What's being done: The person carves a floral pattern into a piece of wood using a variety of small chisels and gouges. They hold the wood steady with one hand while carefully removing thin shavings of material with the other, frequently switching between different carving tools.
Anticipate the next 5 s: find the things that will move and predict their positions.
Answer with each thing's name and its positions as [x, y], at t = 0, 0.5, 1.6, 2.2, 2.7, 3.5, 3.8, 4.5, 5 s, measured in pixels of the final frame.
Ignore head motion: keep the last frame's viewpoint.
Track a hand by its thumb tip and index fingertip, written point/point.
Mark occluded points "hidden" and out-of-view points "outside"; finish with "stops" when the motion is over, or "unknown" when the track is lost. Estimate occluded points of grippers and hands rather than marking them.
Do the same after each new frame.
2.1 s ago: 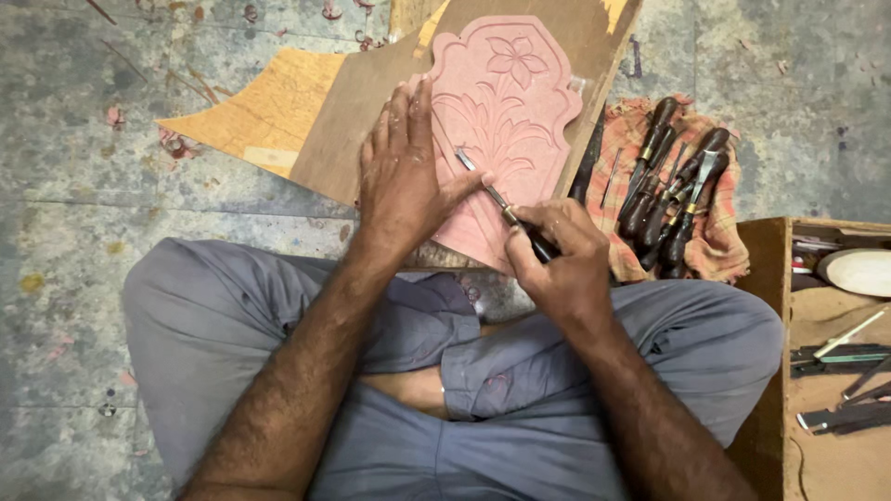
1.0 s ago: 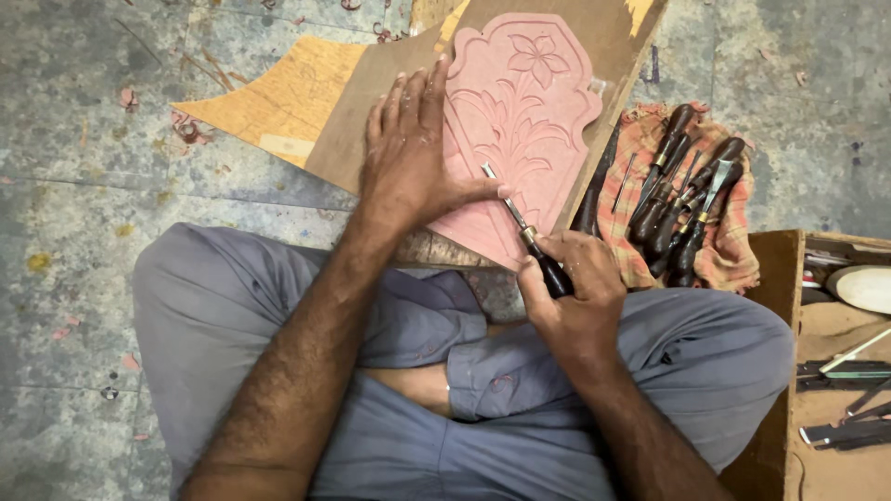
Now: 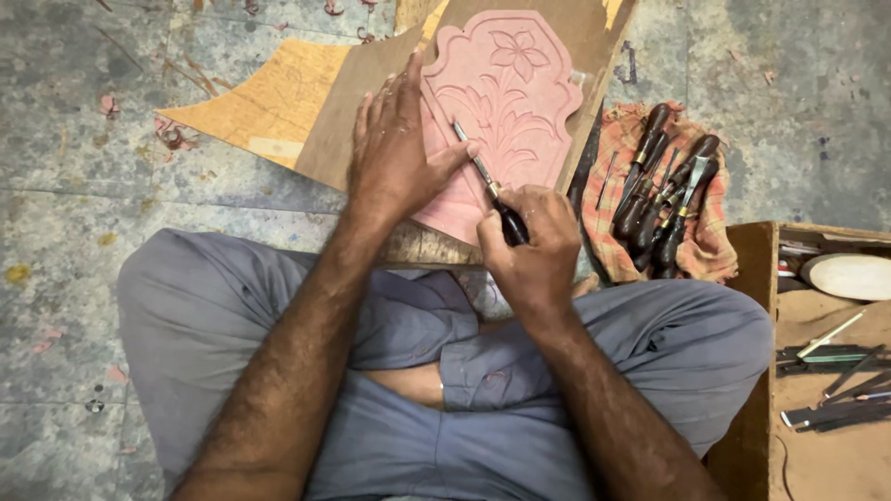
black-handled carving chisel: [494, 192] [517, 213] [501, 200] [532, 179] [513, 218] [515, 216] [508, 201] [513, 211] [513, 213]
left hand: [477, 155]/[407, 45] [434, 91]/[409, 46] [484, 163]/[420, 63] [465, 147]/[420, 70] [493, 183]/[423, 52] [489, 179]/[423, 61] [487, 167]/[426, 63] [442, 90]/[426, 55] [489, 179]/[426, 51]
right hand: [496, 214]/[505, 196] [521, 237]/[531, 217] [504, 225]/[510, 206] [535, 209]/[542, 189] [519, 242]/[525, 222] [519, 241]/[526, 220] [516, 227]/[521, 208] [519, 238]/[528, 218] [520, 239]/[527, 216]

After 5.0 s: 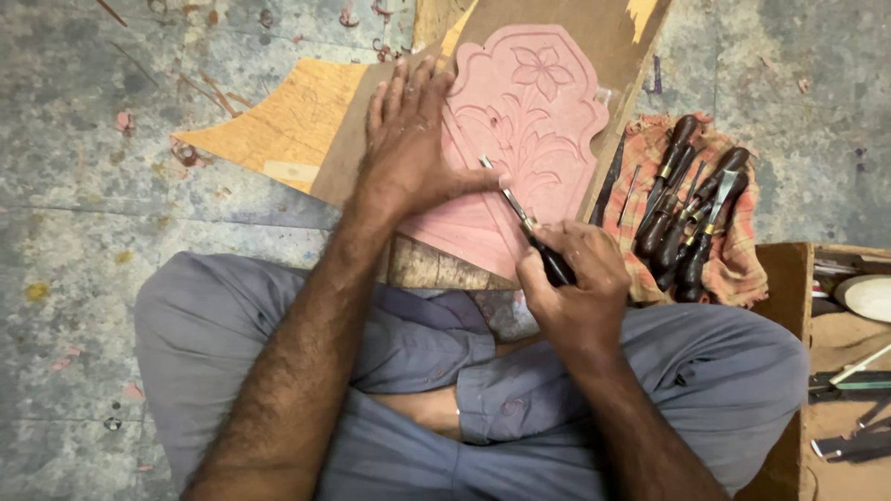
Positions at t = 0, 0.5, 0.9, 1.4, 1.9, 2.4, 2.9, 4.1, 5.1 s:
black-handled carving chisel: [529, 225] [511, 199] [520, 223] [513, 205] [508, 183] [526, 219] [526, 218] [511, 195] [517, 189]
left hand: [503, 190]/[441, 63] [490, 161]/[440, 69] [496, 184]/[443, 72] [492, 162]/[444, 73] [493, 165]/[439, 77] [489, 151]/[431, 58] [500, 180]/[435, 69] [486, 157]/[435, 74] [397, 73]/[386, 52]
right hand: [536, 251]/[543, 229] [517, 228]/[523, 208] [523, 254]/[531, 233] [515, 234]/[522, 212] [514, 211]/[523, 189] [533, 248]/[541, 225] [532, 246]/[539, 223] [517, 225]/[523, 203] [523, 219]/[531, 196]

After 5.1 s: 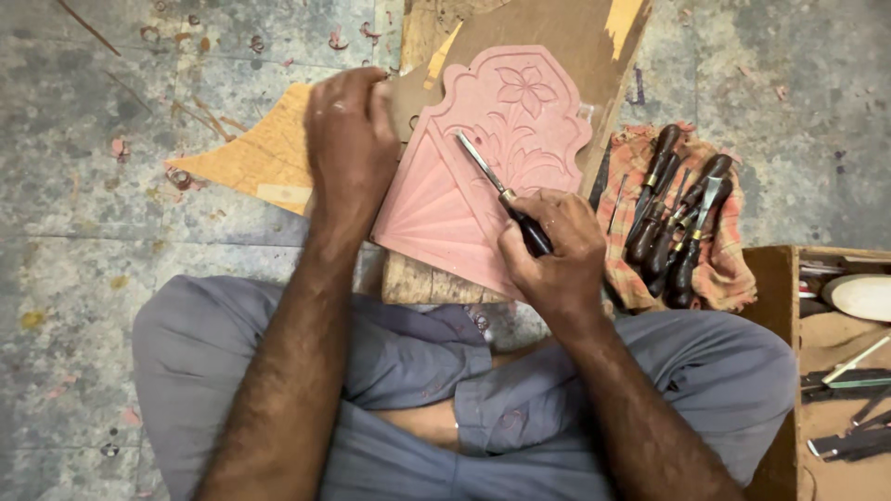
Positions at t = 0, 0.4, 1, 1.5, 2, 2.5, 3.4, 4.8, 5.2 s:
black-handled carving chisel: [507, 198] [498, 202] [492, 191] [517, 177] [494, 203] [495, 208] [483, 195] [491, 200] [489, 202]
left hand: [389, 94]/[379, 74] [481, 179]/[406, 66] [474, 165]/[405, 77] [427, 109]/[396, 63] [476, 177]/[394, 62] [475, 183]/[393, 69] [467, 165]/[395, 63] [455, 140]/[395, 63] [475, 176]/[399, 71]
right hand: [514, 226]/[520, 204] [502, 232]/[509, 208] [493, 222]/[500, 198] [525, 206]/[529, 184] [501, 233]/[504, 208] [497, 235]/[504, 213] [483, 224]/[491, 203] [496, 229]/[501, 207] [494, 228]/[497, 209]

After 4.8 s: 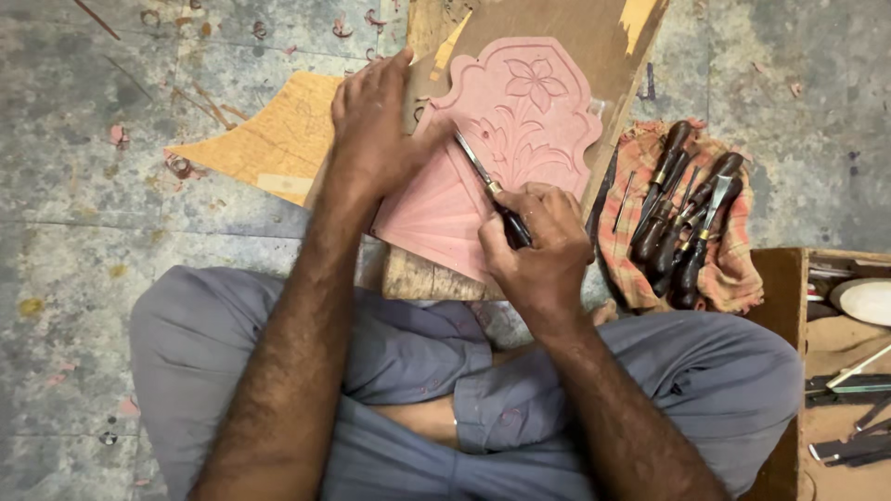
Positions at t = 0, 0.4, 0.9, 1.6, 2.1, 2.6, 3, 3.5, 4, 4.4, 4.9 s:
black-handled carving chisel: [494, 189] [493, 191] [490, 182] [483, 181] [484, 180] [476, 179] [488, 187] [485, 183] [489, 194] stops
left hand: [459, 129]/[399, 49] [478, 166]/[403, 57] [472, 155]/[401, 60] [471, 151]/[400, 51] [470, 150]/[401, 55] [463, 145]/[411, 62] [415, 66]/[404, 67] [468, 154]/[410, 55] [468, 167]/[413, 57] stops
right hand: [499, 219]/[504, 196] [497, 218]/[501, 198] [493, 207]/[499, 187] [483, 211]/[489, 191] [484, 209]/[490, 189] [477, 207]/[485, 185] [492, 216]/[497, 193] [487, 209]/[493, 186] [490, 223]/[494, 198] stops

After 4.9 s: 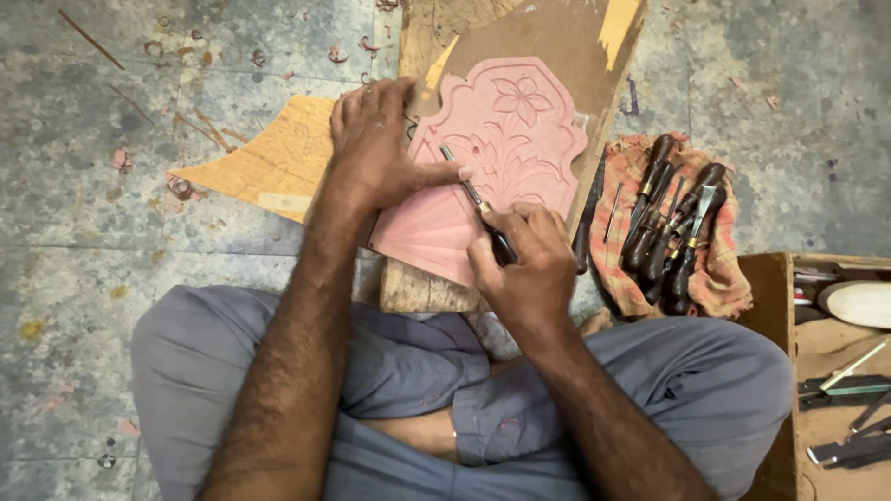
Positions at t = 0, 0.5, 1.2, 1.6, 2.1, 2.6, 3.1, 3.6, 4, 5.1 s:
black-handled carving chisel: [483, 209] [480, 203] [492, 186] [482, 200] [477, 195] [475, 197] [469, 196] [597, 178] [644, 164] [652, 175]
pink carved panel on plywood backing board: [487, 174] [488, 173] [487, 175] [489, 173] [488, 177] [487, 175] [487, 176] [485, 196] [498, 204] [495, 207]
left hand: [460, 182]/[406, 80] [464, 174]/[406, 74] [443, 142]/[404, 79] [455, 147]/[405, 74] [462, 159]/[407, 71] [459, 158]/[409, 75] [457, 160]/[407, 70] [400, 117]/[401, 106] [449, 170]/[402, 117] [566, 443]/[569, 417]
right hand: [484, 232]/[490, 211] [482, 232]/[488, 211] [494, 209]/[500, 188] [488, 225]/[491, 203] [478, 221]/[482, 200] [476, 221]/[482, 202] [474, 215]/[480, 196] [602, 194]/[609, 177] [648, 180]/[656, 162] [661, 186]/[663, 168]

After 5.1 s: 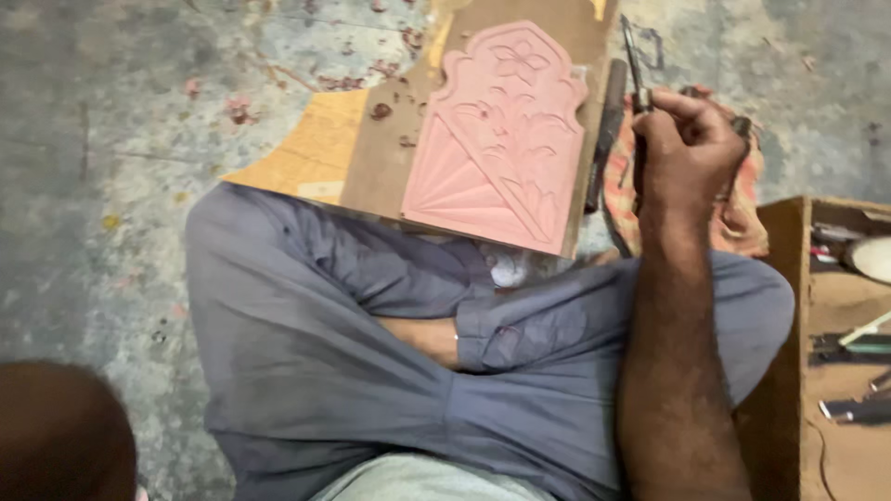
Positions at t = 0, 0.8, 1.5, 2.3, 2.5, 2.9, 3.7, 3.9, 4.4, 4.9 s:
black-handled carving chisel: [642, 100] [646, 103] [605, 96] [594, 106] [595, 104] [590, 107] [611, 109] [683, 101] [740, 113] [742, 132]
left hand: [508, 298]/[513, 271] [94, 101]/[115, 25] [407, 60]/[413, 45] [416, 89]/[430, 86] [399, 81]/[406, 11] [419, 79]/[406, 58] [503, 170]/[495, 99] [406, 87]/[361, 37] [515, 343]/[512, 310] [565, 324]/[520, 309]
right hand: [650, 110]/[654, 93] [655, 113]/[657, 94] [616, 104]/[621, 88] [602, 116]/[609, 100] [604, 115]/[608, 98] [600, 118]/[605, 100] [628, 117]/[632, 101] [699, 110]/[701, 96] [751, 130]/[734, 130] [745, 131]/[727, 130]

